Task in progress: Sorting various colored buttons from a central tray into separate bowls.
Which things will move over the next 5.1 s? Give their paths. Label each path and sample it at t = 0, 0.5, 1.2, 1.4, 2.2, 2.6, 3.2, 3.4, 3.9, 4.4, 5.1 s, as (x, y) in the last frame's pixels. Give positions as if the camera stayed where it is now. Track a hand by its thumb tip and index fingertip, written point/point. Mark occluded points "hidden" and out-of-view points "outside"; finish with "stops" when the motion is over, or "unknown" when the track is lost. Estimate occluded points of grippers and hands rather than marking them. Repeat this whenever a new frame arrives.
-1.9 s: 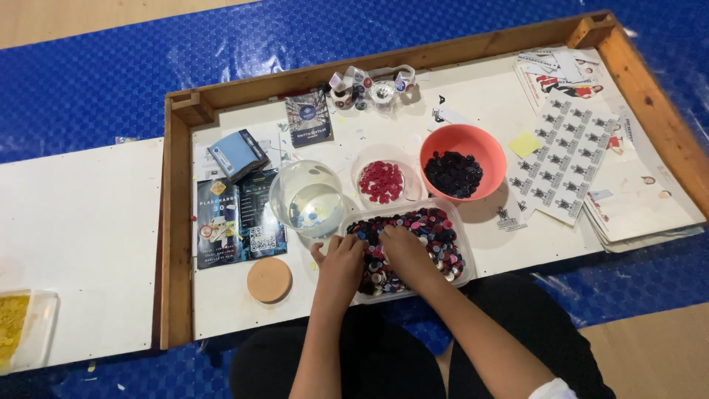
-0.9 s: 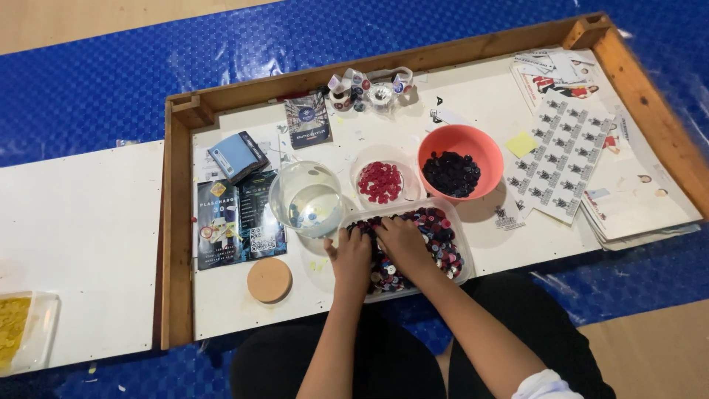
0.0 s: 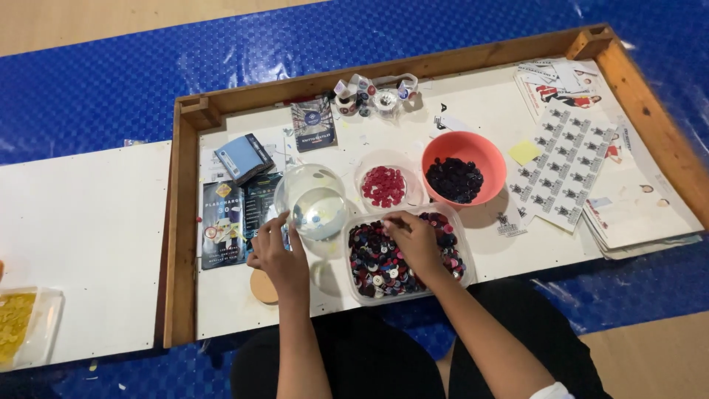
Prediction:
left hand: (290, 226)/(288, 216) (302, 227)/(302, 216) (328, 233)/(333, 223) (329, 234)/(334, 223) (362, 256)/(364, 256) (364, 272)/(369, 273) (352, 258)/(356, 252) (360, 264)/(366, 261) (371, 256)/(375, 255) (319, 225)/(318, 220) (337, 236)/(340, 223)
right hand: (385, 226)/(382, 218) (382, 235)/(375, 229) (376, 249)/(373, 250) (367, 250)/(367, 246) (378, 254)/(379, 246) (399, 250)/(392, 250) (386, 267)/(384, 260) (394, 269)/(396, 266) (395, 253)/(392, 248) (374, 272)/(369, 254) (366, 295)/(356, 257)

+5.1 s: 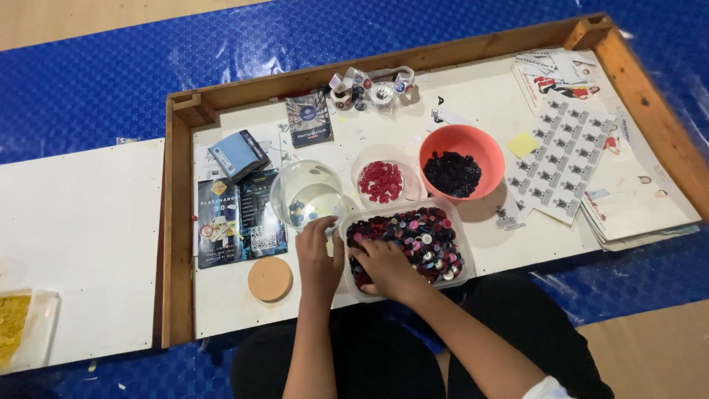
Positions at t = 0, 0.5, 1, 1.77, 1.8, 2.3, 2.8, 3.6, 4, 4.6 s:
black button: hidden hidden hidden hidden hidden (379, 239) (378, 235) (464, 164) hidden hidden
left hand: (333, 231)/(336, 218) (346, 235)/(350, 225) (366, 256)/(365, 258) (364, 254)/(365, 250) (366, 254)/(366, 248) (375, 245)/(375, 242) (374, 242)/(375, 239) (375, 253)/(378, 250) (357, 239)/(362, 233) (360, 241)/(364, 234)
right hand: (363, 290)/(353, 252) (395, 252)/(387, 240) (400, 249)/(396, 246) (384, 251)/(384, 245) (386, 249)/(385, 244) (383, 246)/(379, 241) (381, 233)/(378, 228) (465, 184)/(467, 160) (373, 243)/(376, 233) (398, 231)/(389, 226)

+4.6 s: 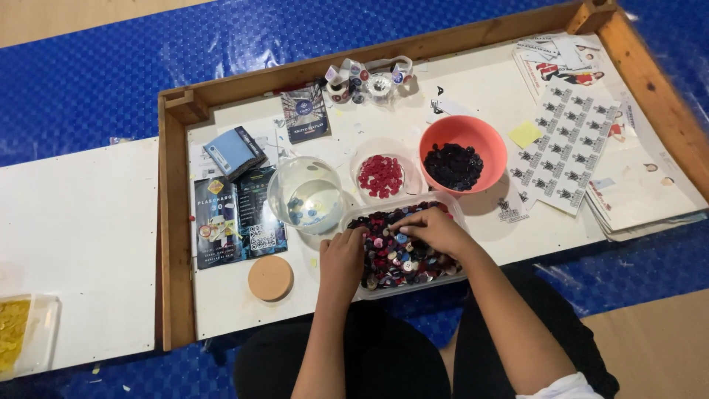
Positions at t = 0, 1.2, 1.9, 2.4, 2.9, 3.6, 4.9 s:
black button: hidden hidden (394, 221) (394, 225) (463, 165) hidden hidden
black button: hidden hidden hidden hidden hidden (403, 211) (462, 161)
right hand: (400, 229)/(391, 224) (370, 237)/(365, 229) (396, 221)/(391, 215) (400, 228)/(396, 218) (463, 169)/(461, 162) (408, 213)/(402, 205) (462, 162)/(462, 160)

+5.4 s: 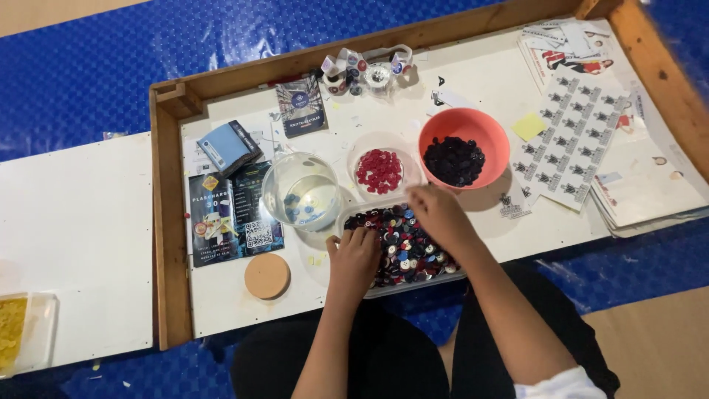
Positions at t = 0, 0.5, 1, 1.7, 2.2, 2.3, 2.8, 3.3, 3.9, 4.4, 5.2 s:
handful of dark buttons: hidden (397, 239) (417, 237) (400, 243) (404, 239) (409, 231) (462, 172) (468, 169) (466, 166) (469, 164) hidden
left hand: (374, 242)/(374, 239) (368, 244)/(370, 237) (385, 261)/(387, 252) (392, 256)/(387, 251) (382, 252)/(383, 248) (381, 252)/(383, 248) (381, 251)/(386, 249) (381, 252)/(388, 251) (383, 252)/(390, 252) (383, 251)/(389, 250) (387, 248)/(389, 246)
right hand: (412, 203)/(409, 192) (397, 247)/(390, 236) (424, 229)/(406, 219) (403, 250)/(394, 235) (404, 240)/(401, 232) (411, 231)/(405, 224) (463, 169)/(460, 164) (470, 157)/(462, 162) (464, 162)/(463, 160) (469, 157)/(468, 157) (390, 238)/(385, 241)

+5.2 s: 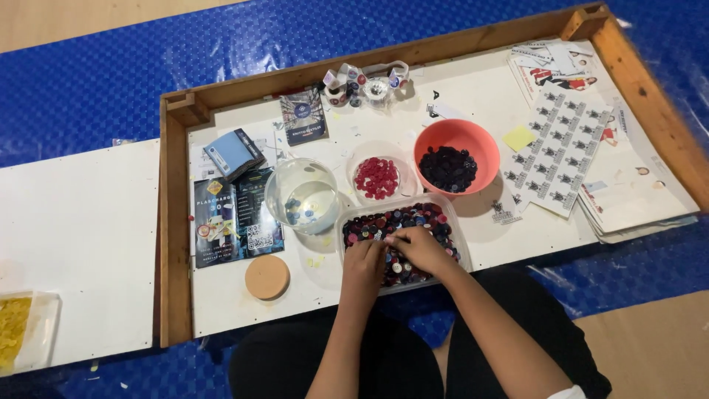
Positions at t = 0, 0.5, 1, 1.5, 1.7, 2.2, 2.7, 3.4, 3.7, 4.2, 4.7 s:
left hand: (384, 248)/(386, 245) (380, 243)/(380, 244) (381, 243)/(381, 245) (377, 191)/(380, 191) (392, 194)/(391, 195) (397, 219)/(394, 218) (390, 206)/(393, 201) (388, 208)/(390, 208) (393, 213)/(394, 202) (400, 238)/(403, 236) (373, 192)/(377, 187)
right hand: (387, 239)/(383, 242) (406, 244)/(393, 236) (401, 238)/(390, 231) (399, 233)/(395, 225) (403, 229)/(398, 219) (406, 232)/(403, 211) (414, 203)/(401, 205) (412, 199)/(398, 211) (406, 219)/(400, 218) (403, 229)/(396, 224) (406, 236)/(398, 233)

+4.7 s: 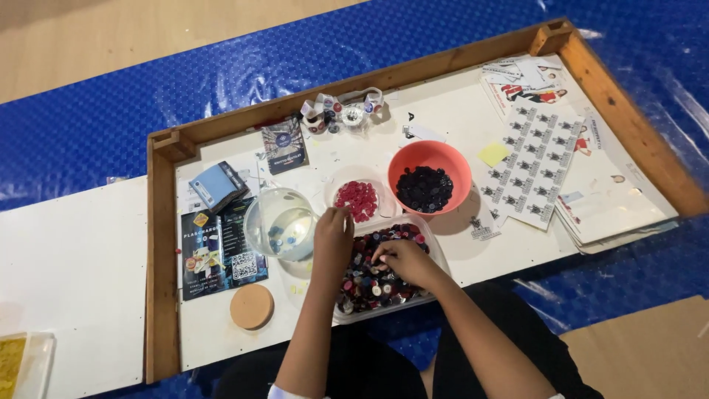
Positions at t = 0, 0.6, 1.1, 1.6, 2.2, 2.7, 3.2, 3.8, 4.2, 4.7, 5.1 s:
red button: hidden hidden hidden hidden (375, 255) (372, 210) hidden hidden hidden hidden hidden
left hand: (348, 217)/(351, 212) (358, 282)/(357, 279) (362, 282)/(357, 272) (358, 278)/(354, 267) (367, 269)/(361, 262) (367, 272)/(363, 265) (372, 278)/(369, 263) (370, 269)/(367, 263) (358, 251)/(358, 249) (358, 249)/(360, 248) (372, 265)/(370, 257)
right hand: (382, 258)/(375, 255) (438, 193)/(429, 179) (369, 285)/(366, 263) (381, 255)/(378, 247) (375, 256)/(377, 254) (370, 213)/(368, 211) (388, 265)/(382, 260) (378, 239)/(380, 237) (375, 226)/(373, 221) (361, 253)/(361, 244) (370, 214)/(372, 196)

